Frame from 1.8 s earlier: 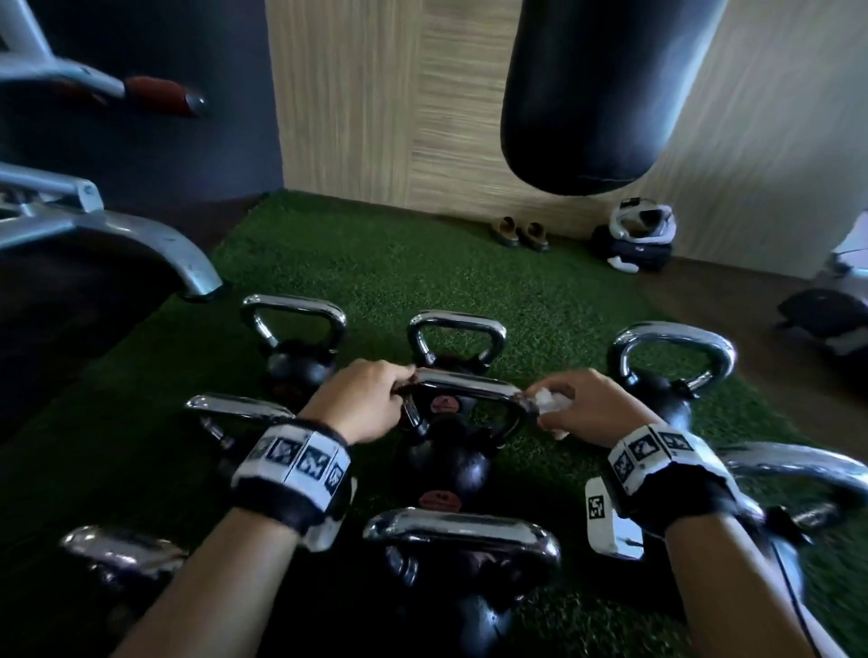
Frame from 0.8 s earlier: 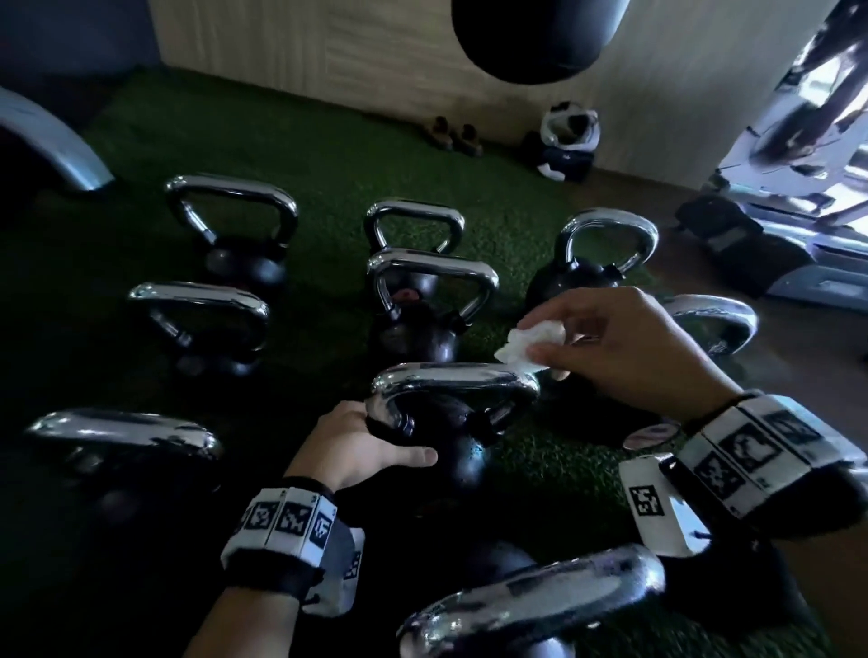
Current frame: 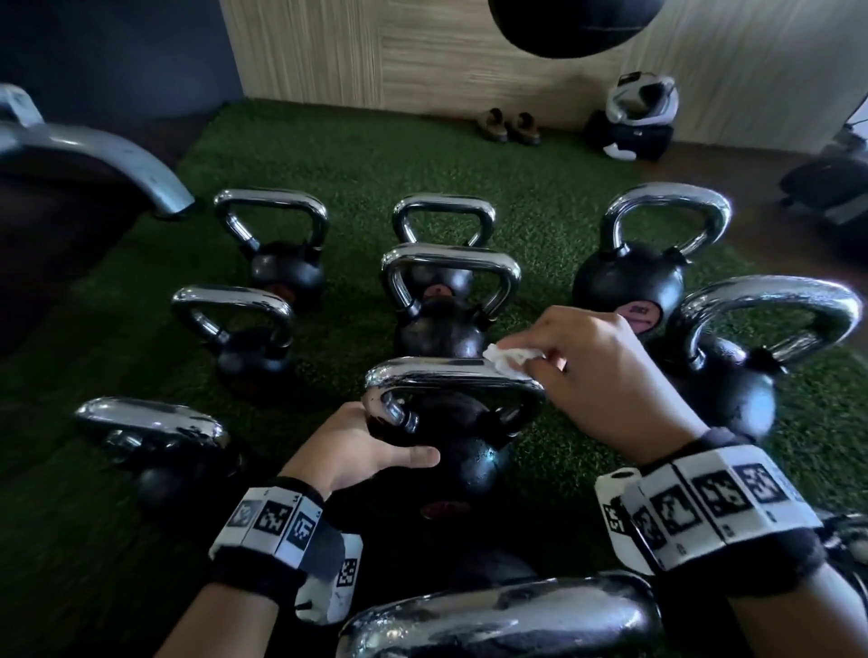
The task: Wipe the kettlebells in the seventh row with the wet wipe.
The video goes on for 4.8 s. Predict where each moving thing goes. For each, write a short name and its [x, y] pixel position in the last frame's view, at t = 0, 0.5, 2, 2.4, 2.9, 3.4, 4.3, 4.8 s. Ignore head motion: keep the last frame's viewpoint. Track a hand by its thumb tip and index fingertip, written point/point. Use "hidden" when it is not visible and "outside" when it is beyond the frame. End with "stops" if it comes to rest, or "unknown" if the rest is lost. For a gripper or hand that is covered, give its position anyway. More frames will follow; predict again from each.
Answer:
white wet wipe: [511, 360] [555, 400] [461, 303] [482, 357] [391, 369] [376, 421] [434, 354] [438, 317]
black kettlebell with chrome handle: [450, 429] [450, 429] [450, 429] [450, 429] [450, 429] [450, 429] [456, 401] [453, 401]
left hand: [441, 459]/[410, 427] [440, 457]/[411, 419] [453, 296]/[468, 293] [479, 354]/[477, 332] [380, 371]/[380, 346] [364, 424]/[375, 403] [431, 363]/[429, 364] [437, 320]/[437, 312]
right hand: [523, 362]/[497, 347] [552, 413]/[548, 387] [493, 344]/[506, 274] [496, 447]/[490, 405] [486, 447]/[484, 409] [488, 446]/[485, 411] [487, 427]/[484, 399] [482, 427]/[478, 387]

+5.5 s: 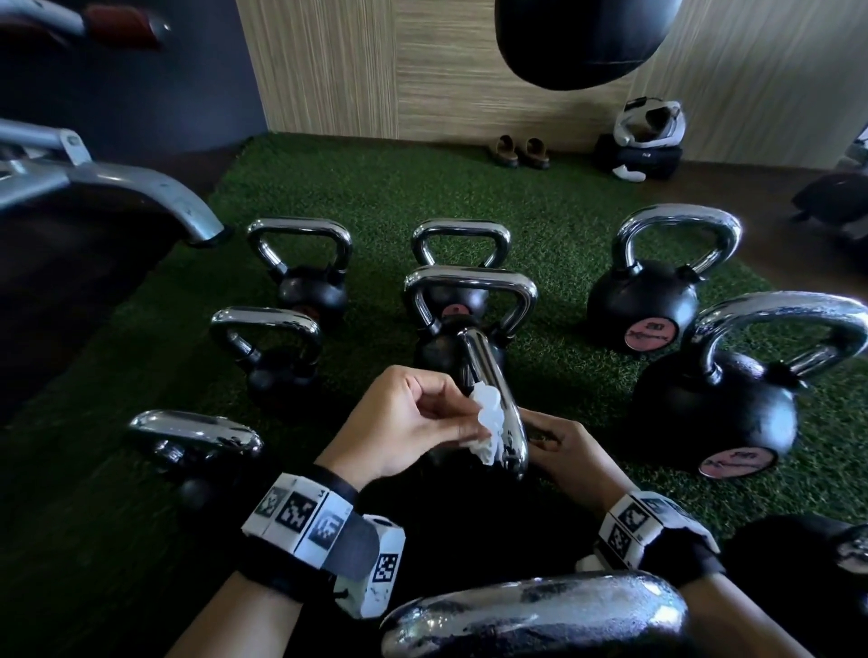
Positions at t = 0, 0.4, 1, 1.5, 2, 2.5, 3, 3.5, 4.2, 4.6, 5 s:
white wet wipe: [488, 419] [492, 474] [463, 365] [519, 339] [519, 378] [500, 349] [501, 353] [497, 361] [494, 438] [486, 457] [461, 448]
black kettlebell with chrome handle: [477, 414] [477, 414] [477, 414] [477, 414] [486, 412] [481, 414] [482, 411] [479, 395] [478, 402] [482, 417] [481, 417]
left hand: [484, 438]/[475, 425] [491, 486]/[487, 477] [458, 376]/[449, 369] [449, 404]/[459, 360] [520, 485]/[459, 380] [502, 507]/[482, 383] [502, 491]/[474, 378] [493, 470]/[491, 358] [490, 485]/[489, 390] [488, 501]/[488, 384] [486, 510]/[490, 394]
right hand: [507, 445]/[499, 404] [510, 447]/[501, 406] [506, 384]/[492, 341] [522, 352]/[527, 332] [504, 383]/[512, 366] [490, 358]/[494, 343] [511, 365]/[495, 338] [502, 371]/[492, 354] [489, 438]/[481, 416] [483, 444]/[470, 447] [479, 446]/[468, 445]

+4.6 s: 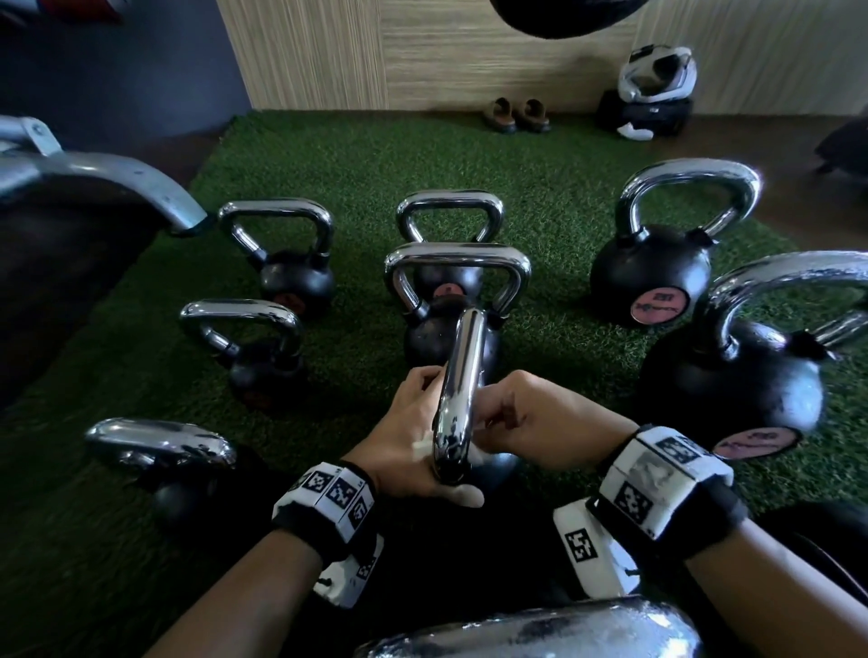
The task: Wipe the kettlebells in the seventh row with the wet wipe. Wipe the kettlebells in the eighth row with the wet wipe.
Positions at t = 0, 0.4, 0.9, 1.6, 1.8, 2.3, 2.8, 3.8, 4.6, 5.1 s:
white wet wipe: [476, 452] [448, 443] [465, 412] [490, 334] [487, 327] [447, 359] [490, 310] [569, 386] outside outside
left hand: [481, 498]/[475, 373] [479, 508]/[479, 382] [484, 499]/[471, 370] [488, 498]/[472, 366] [488, 495]/[471, 365] [480, 501]/[467, 376] [522, 437]/[479, 344] [431, 395]/[486, 335] outside outside
right hand: [472, 438]/[458, 442] [468, 440]/[456, 440] [476, 415]/[458, 399] [472, 354]/[493, 343] [478, 338]/[489, 334] [469, 354]/[486, 365] [505, 324]/[470, 293] [547, 404]/[530, 366] outside outside/[554, 645]

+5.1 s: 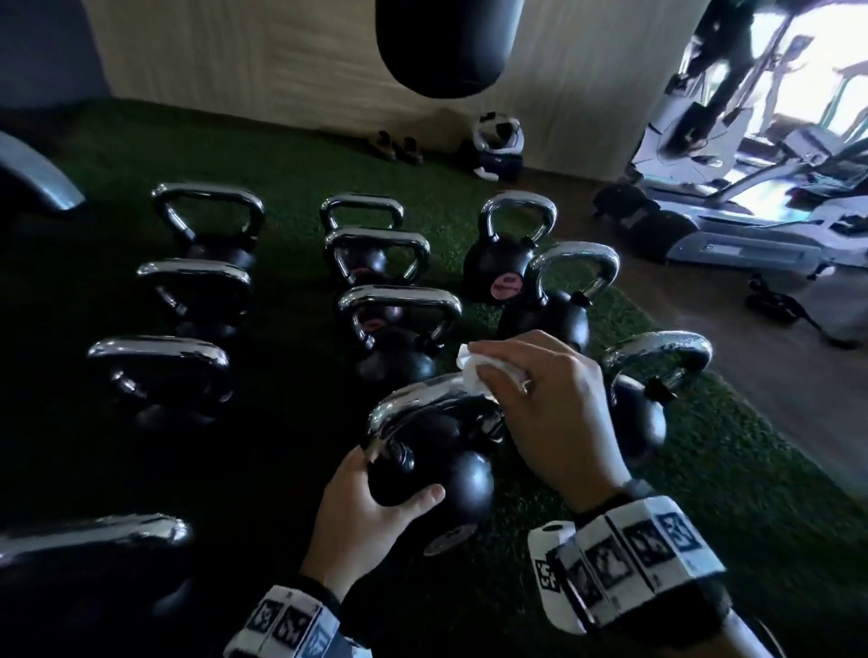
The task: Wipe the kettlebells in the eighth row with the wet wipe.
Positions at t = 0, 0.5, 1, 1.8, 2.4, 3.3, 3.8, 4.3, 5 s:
white wet wipe: [486, 369] [500, 378] [522, 426] [486, 493] [480, 375] [358, 467] [361, 438] [413, 395] [425, 362]
black kettlebell with chrome handle: [437, 464] [437, 464] [437, 464] [437, 464] [437, 464] [437, 464] [445, 458] [449, 452] [454, 446]
left hand: [444, 494]/[414, 447] [444, 497]/[404, 433] [450, 490]/[398, 437] [477, 473]/[496, 477] [473, 377]/[473, 351] [369, 473]/[368, 459] [390, 444]/[370, 503] [410, 396]/[387, 438] [431, 359]/[428, 353]
right hand: [488, 367]/[473, 344] [517, 376]/[491, 363] [515, 406]/[504, 398] [489, 506]/[491, 491] [457, 427]/[464, 418] [459, 430]/[465, 419] [472, 450]/[484, 445] [471, 469]/[470, 432] [436, 442]/[438, 423]

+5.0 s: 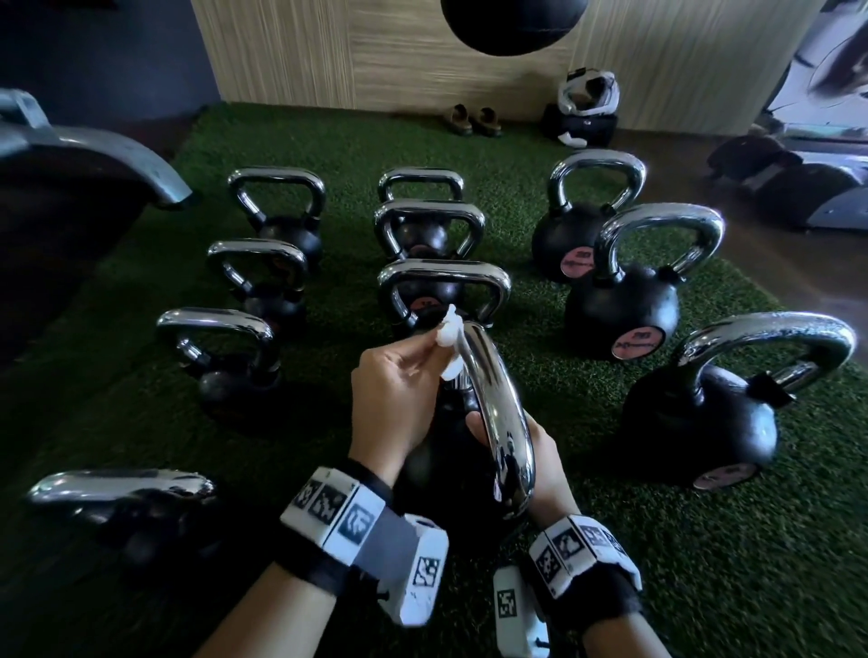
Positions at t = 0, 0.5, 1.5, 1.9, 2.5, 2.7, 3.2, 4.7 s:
white wet wipe: [450, 339] [483, 419] [449, 442] [469, 391] [577, 397] [581, 406] [502, 390] [487, 406]
black kettlebell with chrome handle: [472, 434] [482, 444] [482, 444] [482, 444] [482, 444] [490, 437] [489, 425] [480, 426]
left hand: [456, 336]/[456, 330] [481, 441]/[483, 413] [441, 452]/[450, 424] [467, 403]/[472, 399] [516, 536]/[440, 395] [532, 505]/[443, 397] [483, 512]/[477, 386] [482, 492]/[483, 396]
right hand: [469, 427]/[473, 407] [477, 432]/[475, 420] [566, 387]/[561, 375] [471, 433]/[481, 363] [578, 411]/[587, 379] [582, 416]/[588, 388] [506, 387]/[504, 376] [485, 411]/[494, 397]

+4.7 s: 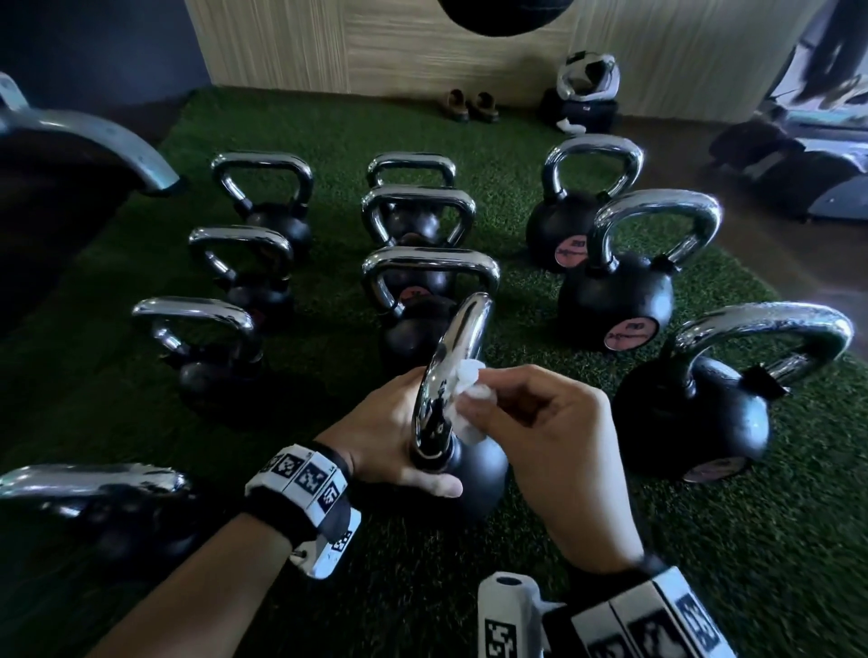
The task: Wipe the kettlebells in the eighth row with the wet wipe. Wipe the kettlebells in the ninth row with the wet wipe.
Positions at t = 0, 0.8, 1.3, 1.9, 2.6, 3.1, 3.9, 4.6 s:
white wet wipe: [467, 399] [400, 455] [456, 401] hidden hidden [486, 325] [553, 368] outside
black kettlebell with chrome handle: [456, 421] [442, 436] [444, 433] [443, 430] [448, 427] [453, 421] [453, 434] [422, 414]
left hand: [465, 486]/[469, 388] [448, 523]/[459, 391] [446, 520]/[464, 409] [450, 521]/[457, 383] [411, 508]/[454, 398] [464, 459]/[468, 392] [399, 425]/[468, 342] [721, 417]/[676, 346]
right hand: [465, 404]/[474, 390] [441, 455]/[421, 452] [458, 401]/[433, 392] [455, 381]/[474, 378] [466, 364]/[478, 366] [471, 349]/[457, 313] [522, 389]/[537, 346] outside

